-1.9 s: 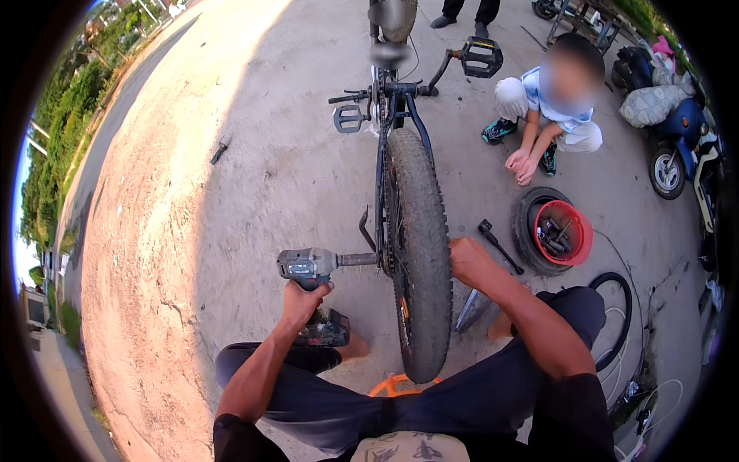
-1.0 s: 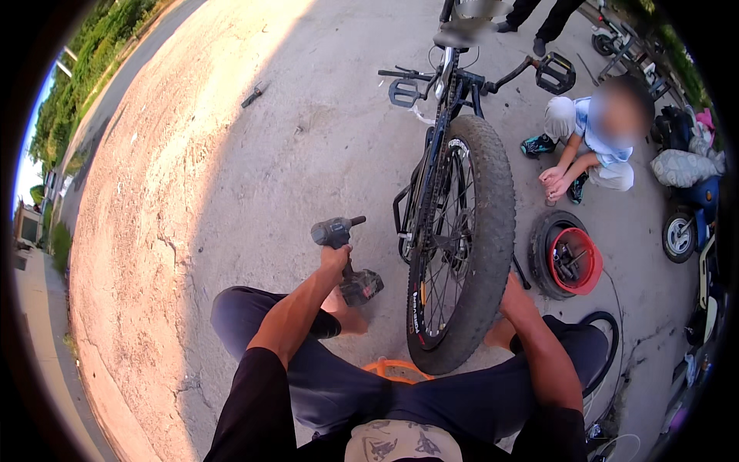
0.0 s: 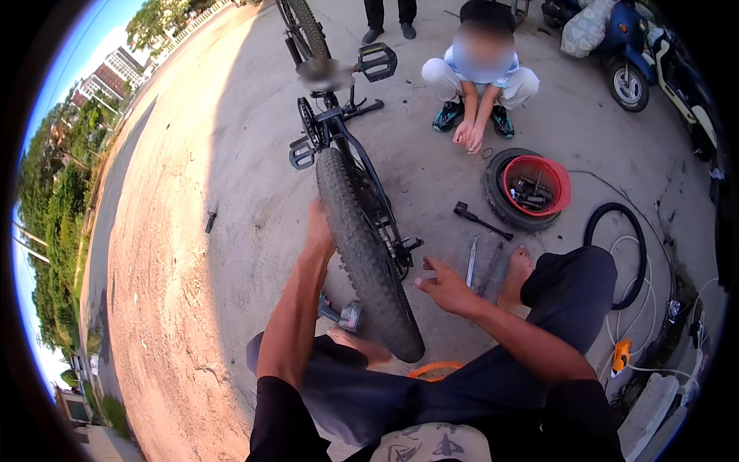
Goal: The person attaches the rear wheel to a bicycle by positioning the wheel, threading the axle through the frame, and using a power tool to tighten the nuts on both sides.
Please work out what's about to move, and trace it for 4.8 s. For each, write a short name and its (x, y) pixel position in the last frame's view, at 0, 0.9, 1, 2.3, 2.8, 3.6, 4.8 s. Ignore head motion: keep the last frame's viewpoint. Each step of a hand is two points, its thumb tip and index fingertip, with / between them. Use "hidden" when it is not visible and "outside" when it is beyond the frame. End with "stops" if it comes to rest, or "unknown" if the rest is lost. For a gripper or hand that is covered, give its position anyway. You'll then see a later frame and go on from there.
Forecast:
fat-tire rear wheel: (367, 254) (366, 261) (366, 260) (359, 270) (415, 249) (371, 270) (346, 268)
bicycle chain: hidden hidden hidden hidden (352, 196) hidden (335, 221)
left hand: (337, 198)/(343, 190) (326, 215)/(332, 213) (326, 215)/(332, 214) (327, 194)/(330, 204) (354, 174)/(356, 189) (334, 181)/(334, 200) (319, 189)/(318, 205)
right hand: (415, 281)/(423, 259) (402, 295)/(396, 293) (411, 288)/(404, 286) (390, 312)/(393, 305) (424, 292)/(410, 290) (400, 309)/(402, 303) (416, 271)/(418, 259)

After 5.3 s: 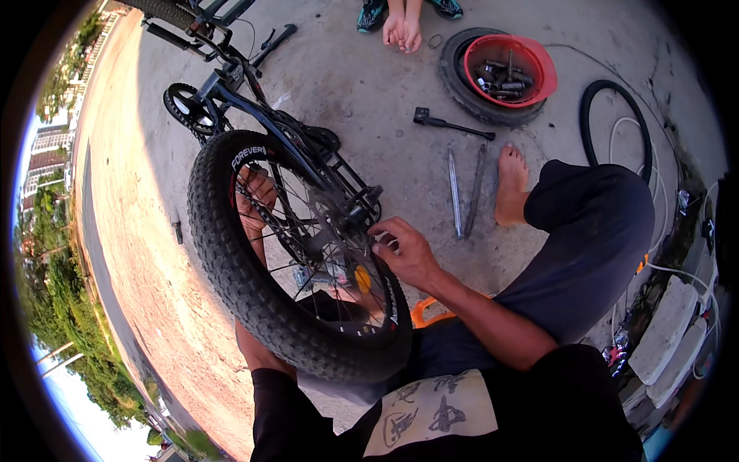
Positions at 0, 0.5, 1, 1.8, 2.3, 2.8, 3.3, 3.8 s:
small silver axle nut: hidden hidden hidden hidden (425, 90) (425, 90) (439, 155) (435, 171)
right hand: (380, 247)/(375, 233) (375, 250)/(374, 232) (382, 247)/(377, 234) (381, 245)/(375, 231) (397, 218)/(404, 188) (432, 167)/(426, 158) (464, 142)/(432, 136) (442, 159)/(435, 149)

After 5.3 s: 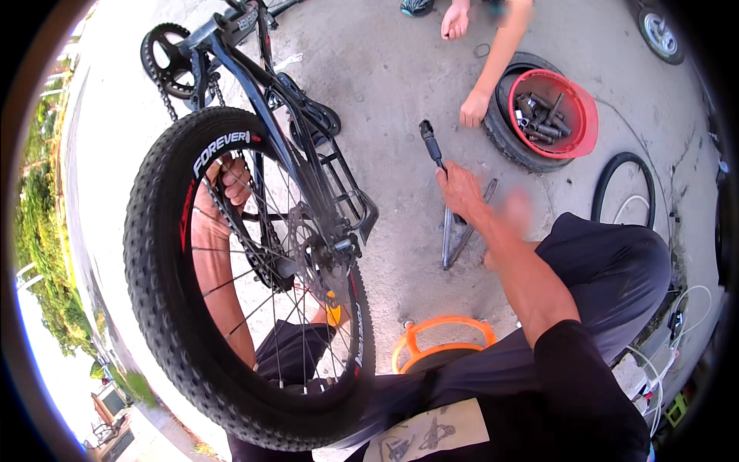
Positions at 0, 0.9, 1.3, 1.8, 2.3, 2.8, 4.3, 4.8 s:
black kickstand: (442, 169) (422, 345) (417, 332) (357, 296) (355, 288) stops
fat-tire rear wheel: (252, 275) (257, 311) stops
small silver axle nut: hidden hidden hidden (410, 232) (380, 219) (350, 218) (343, 227) (342, 220)
left hand: (216, 155)/(223, 166) (437, 391)/(381, 371) (433, 322)/(401, 295) (354, 286)/(368, 275) (358, 287)/(366, 281) (363, 290)/(364, 288) (366, 291)/(357, 280) (367, 290)/(360, 280)
right hand: (438, 172)/(446, 176) (428, 346)/(420, 336) (428, 337)/(420, 328) (410, 224)/(389, 226) (373, 223)/(366, 220) (353, 224)/(348, 211) (361, 239)/(351, 222) (378, 241)/(352, 215)

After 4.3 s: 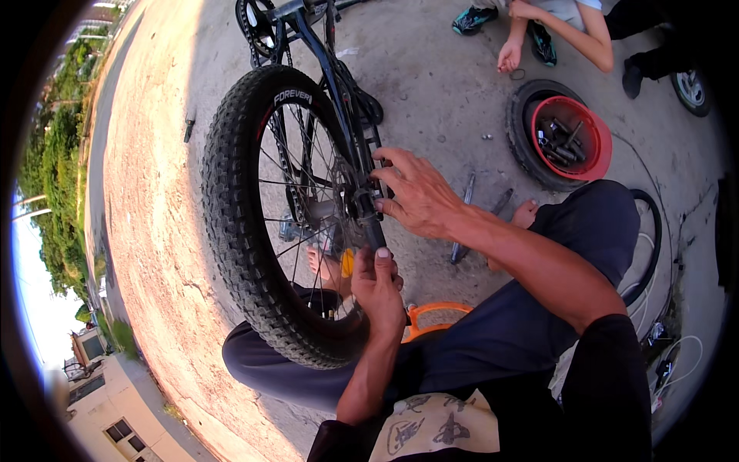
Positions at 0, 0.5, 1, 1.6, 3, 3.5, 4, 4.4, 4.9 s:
cordless impact wrench: (303, 231) (303, 231) (303, 231) (303, 231) (303, 231) (297, 227) (202, 253) outside (480, 423)
black kickstand: (375, 238) (376, 236) (379, 237) (375, 237) hidden hidden (383, 259) stops
left hand: (383, 249)/(376, 243) (384, 248)/(379, 242) (389, 249)/(385, 242) (386, 252)/(383, 244) (334, 261)/(327, 260) (329, 229)/(322, 231) (248, 228)/(240, 231) (203, 385)/(160, 378) (466, 331)/(451, 331)
right hand: (388, 203)/(383, 187) (402, 209)/(386, 181) (407, 215)/(390, 180) (400, 217)/(384, 183) (450, 217)/(444, 188) (458, 215)/(451, 174) (434, 221)/(437, 148) (390, 387)/(388, 354) (464, 375)/(462, 282)

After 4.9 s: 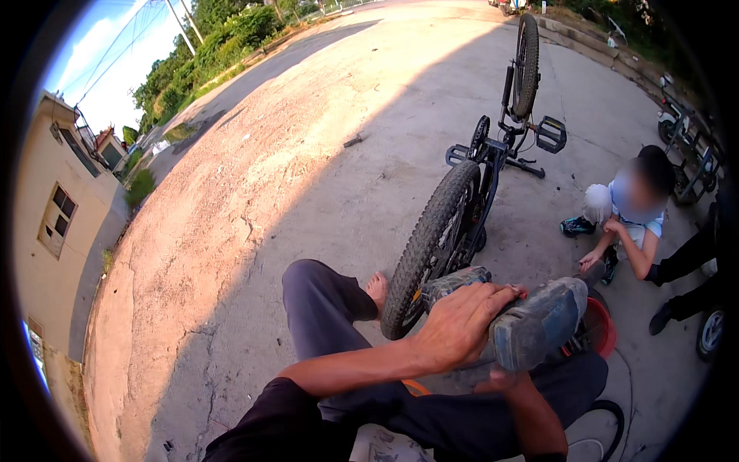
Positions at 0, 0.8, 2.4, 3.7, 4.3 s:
black kickstand: (450, 304) (451, 306) (421, 299) (414, 299) (428, 305)
left hand: (501, 327)/(516, 287) (454, 341)/(443, 315) (423, 325)/(426, 332) stops
right hand: (479, 362)/(517, 294) (511, 327)/(514, 325) (506, 328)/(502, 323) (504, 326)/(500, 324) (496, 317)/(486, 314)

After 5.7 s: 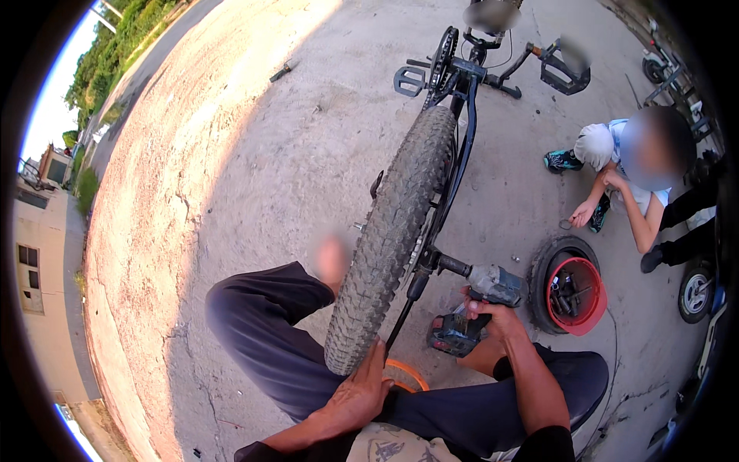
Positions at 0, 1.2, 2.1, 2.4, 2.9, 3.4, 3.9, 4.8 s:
cordless impact wrench: (485, 295) (527, 295) (525, 294) (516, 299) (440, 330) hidden hidden (438, 317)
fat-tire rear wheel: (390, 240) (422, 235) (423, 248) (423, 248) (423, 248) (423, 248) (425, 250) (326, 229)
bicycle chain: (402, 171) (402, 171) (401, 193) (387, 200) (404, 191) (398, 191) (412, 193) (440, 113)
left hand: (391, 380)/(378, 343) (382, 346)/(383, 279) (384, 213)/(393, 200) (371, 214)/(381, 203) (397, 210)/(401, 201) (396, 208)/(387, 202) (406, 202)/(399, 197) (441, 111)/(437, 109)
right hand: (470, 307)/(464, 291) (489, 306)/(488, 303) (490, 306)/(488, 289) (500, 306)/(498, 296) (476, 302)/(477, 300) (488, 316)/(491, 315) (499, 276)/(506, 272) (379, 361)/(428, 262)

